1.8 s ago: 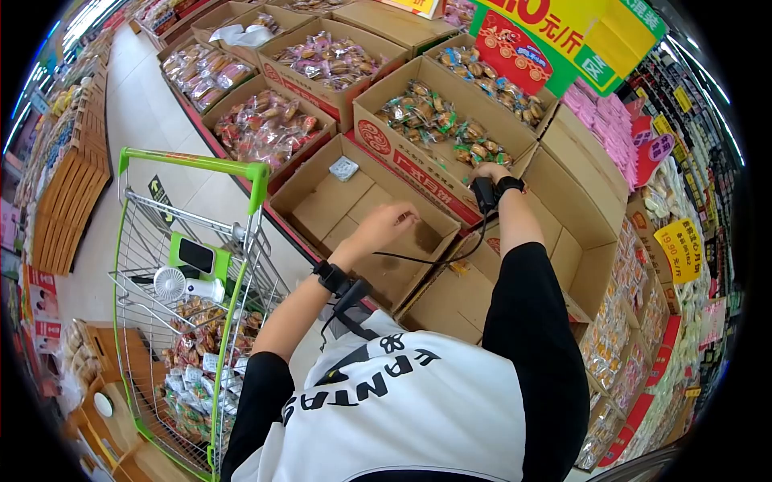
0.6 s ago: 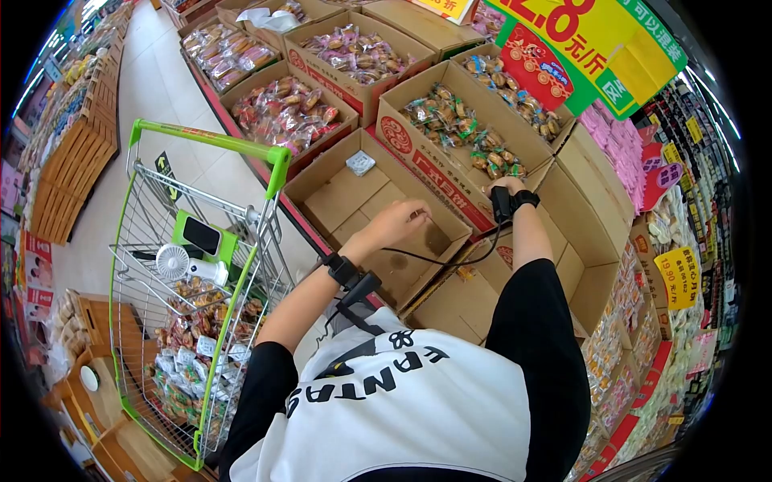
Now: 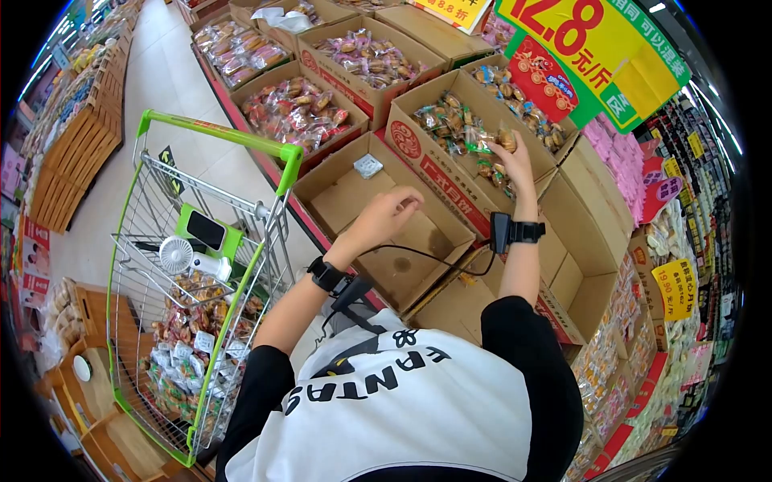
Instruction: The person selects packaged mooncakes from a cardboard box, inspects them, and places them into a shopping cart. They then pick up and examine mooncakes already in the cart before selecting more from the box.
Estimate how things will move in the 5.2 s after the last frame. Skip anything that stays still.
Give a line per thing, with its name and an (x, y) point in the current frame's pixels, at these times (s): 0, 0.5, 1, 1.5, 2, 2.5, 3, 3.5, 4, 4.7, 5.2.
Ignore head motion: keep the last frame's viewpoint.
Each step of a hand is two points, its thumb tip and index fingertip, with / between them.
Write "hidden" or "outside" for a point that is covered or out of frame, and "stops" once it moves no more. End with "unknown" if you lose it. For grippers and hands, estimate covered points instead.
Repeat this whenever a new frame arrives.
mooncake in clear and green wrapper: (485, 145) (370, 195) (251, 276) (226, 299) (206, 311) (205, 321) (184, 347) (168, 378) (183, 401) (158, 416) hidden
mooncake in clear and green wrapper: (507, 140) (409, 177) (313, 230) (297, 252) (257, 295) (243, 312) (198, 354) (169, 388) (179, 388) (153, 408) hidden
left hand: (415, 203)/(421, 199) (356, 217)/(338, 174) (251, 291)/(229, 266) (228, 315)/(208, 293) (207, 326)/(192, 310) (207, 336)/(190, 318) (191, 360)/(169, 345) (174, 392)/(160, 380) (180, 402)/(179, 400) (162, 415)/(160, 414) (192, 391)/(190, 383)
right hand: (489, 140)/(498, 129) (385, 196)/(390, 159) (300, 253)/(285, 229) (291, 279)/(275, 252) (271, 313)/(236, 267) (253, 328)/(216, 290) (219, 368)/(172, 344) (188, 393)/(156, 386) (179, 394)/(161, 380) (159, 394)/(146, 378) (220, 397)/(211, 395)

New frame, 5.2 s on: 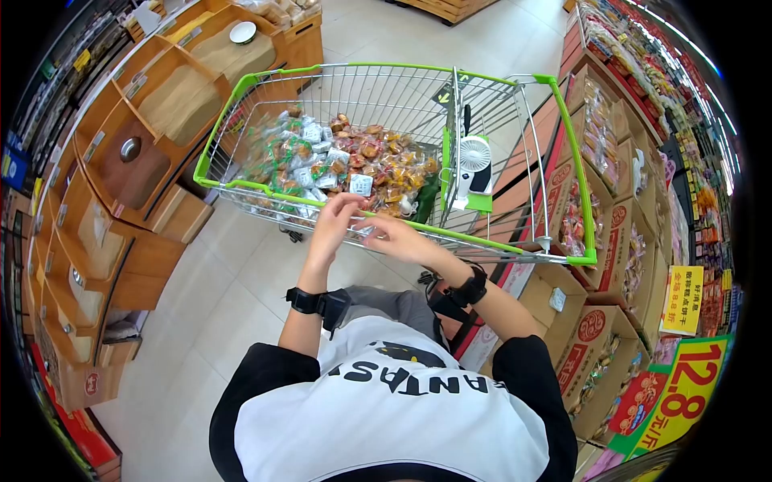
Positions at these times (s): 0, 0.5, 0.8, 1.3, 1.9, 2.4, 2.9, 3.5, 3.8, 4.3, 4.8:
left hand: (355, 200)/(363, 196) (422, 211)/(430, 212) (474, 216)/(481, 217) (552, 287)/(555, 291) (576, 322)/(576, 327) (583, 343)/(581, 349) (578, 341)/(575, 347) (572, 343)/(570, 347) (571, 342)/(570, 346) (572, 336)/(570, 341) (569, 333)/(568, 339)
right hand: (366, 241)/(358, 226) (441, 258)/(433, 240) (496, 258)/(493, 237) (610, 311)/(614, 297) (639, 389)/(641, 381) (624, 380)/(623, 376) (596, 383)/(594, 384) (584, 387)/(589, 389) (571, 385)/(572, 388) stops

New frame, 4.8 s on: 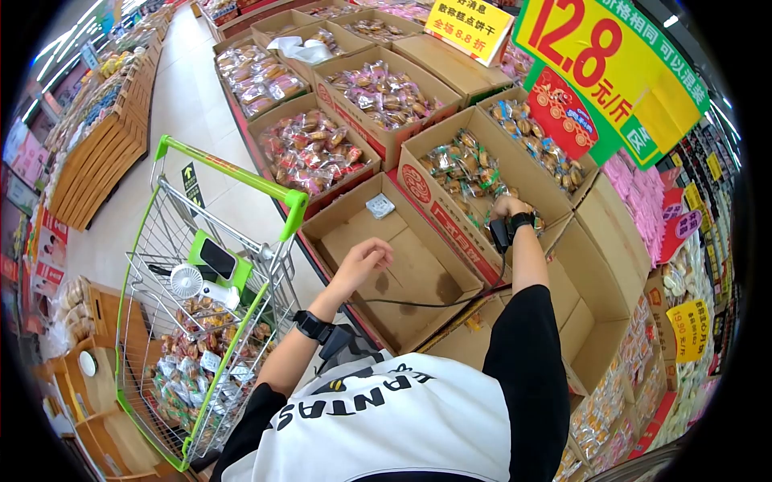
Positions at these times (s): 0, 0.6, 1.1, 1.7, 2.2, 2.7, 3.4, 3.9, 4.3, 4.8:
mooncake in clear and green wrapper: hidden hidden hidden hidden hidden hidden (505, 231) (507, 201) (349, 263) (264, 331)
mooncake in clear and green wrapper: hidden hidden hidden hidden hidden hidden (513, 217) (517, 178) (348, 234) (255, 290)
left hand: (382, 249)/(390, 250) (369, 247)/(377, 247) (336, 248)/(345, 246) (339, 250)/(348, 251) (330, 249)/(341, 249) (337, 253)/(347, 253) (345, 255)/(352, 255) (343, 265)/(351, 263) (327, 279)/(340, 258) (257, 340)/(251, 306)
right hand: (492, 214)/(497, 209) (495, 218)/(503, 216) (500, 244)/(510, 226) (507, 244)/(514, 240) (505, 243)/(510, 239) (505, 242)/(510, 238) (499, 220)/(499, 216) (514, 187)/(510, 178) (354, 252)/(347, 223) (261, 308)/(252, 281)

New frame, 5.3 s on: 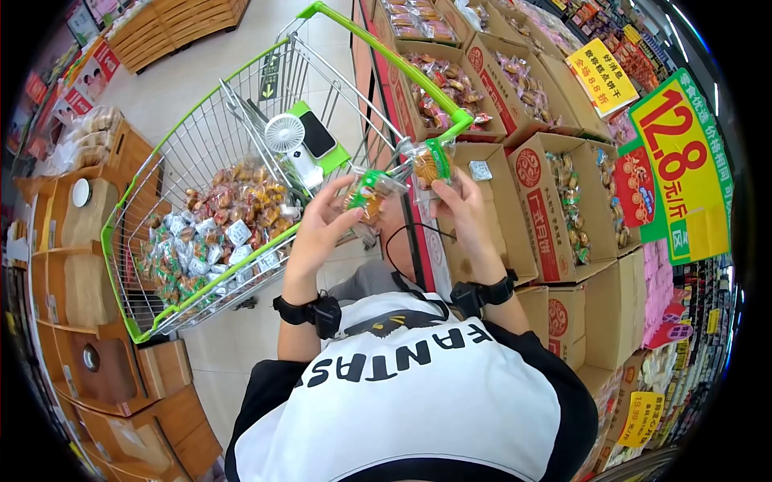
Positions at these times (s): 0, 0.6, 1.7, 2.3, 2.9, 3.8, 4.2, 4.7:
mooncake in clear and green wrapper: (369, 196) (347, 182) (356, 183) (356, 182) (358, 184) (311, 197) (238, 219) (216, 277)
mooncake in clear and green wrapper: (429, 165) (430, 169) (426, 179) (423, 186) (382, 179) (321, 186) (243, 208) (221, 266)
left hand: (363, 210)/(360, 176) (354, 200)/(334, 163) (354, 194)/(333, 168) (347, 189)/(327, 175) (354, 192)/(331, 186) (315, 212)/(300, 206) (239, 234)/(213, 220) (208, 282)/(204, 277)
right hand: (436, 178)/(429, 165) (429, 188)/(425, 170) (436, 185)/(427, 165) (424, 197)/(439, 174) (392, 186)/(390, 173) (323, 212)/(328, 165) (247, 230)/(245, 187) (218, 274)/(225, 247)

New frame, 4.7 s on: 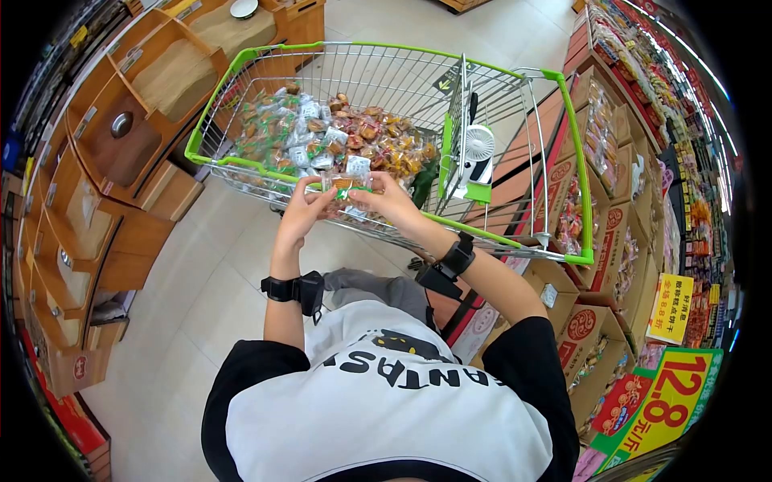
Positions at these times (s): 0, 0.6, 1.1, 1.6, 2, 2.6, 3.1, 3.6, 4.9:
mooncake in clear and green wrapper: (340, 188) (269, 134) hidden hidden hidden hidden hidden hidden hidden
mooncake in clear and green wrapper: (353, 184) (280, 129) hidden hidden hidden hidden hidden hidden hidden
left hand: (334, 186)/(326, 177) (275, 149)/(269, 140) (355, 182)/(360, 177) (432, 206)/(433, 196) (467, 218)/(469, 208) (525, 274)/(532, 265) (547, 324)/(554, 320) (556, 341)/(562, 340) (555, 351)/(560, 352)
right hand: (351, 189)/(366, 173) (341, 162)/(353, 129) (393, 241)/(383, 226) (445, 280)/(439, 271) (477, 296)/(476, 286) (590, 322)/(592, 314) (612, 392)/(615, 390) (599, 414)/(599, 413) (555, 387)/(551, 392)

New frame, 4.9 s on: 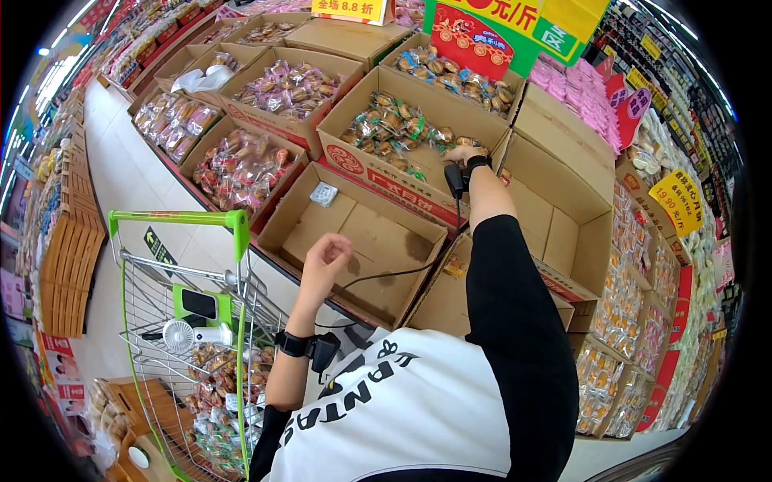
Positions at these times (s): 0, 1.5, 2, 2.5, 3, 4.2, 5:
mooncake in clear and green wrapper: hidden hidden (446, 152) (313, 219) (226, 354) (226, 386) (214, 380)
mooncake in clear and green wrapper: hidden hidden (459, 154) (324, 200) (202, 315) (203, 352) (223, 334)
left hand: (348, 251)/(350, 242) (326, 246)/(329, 240) (317, 252)/(320, 246) (291, 258)/(320, 252) (208, 341)/(202, 304) (202, 386)/(201, 362) (208, 393)/(214, 369)
right hand: (438, 160)/(447, 160) (444, 167)/(451, 171) (435, 145)/(434, 136) (334, 215)/(320, 197) (248, 351)/(239, 363) (212, 357)/(198, 334) (223, 334)/(216, 312)

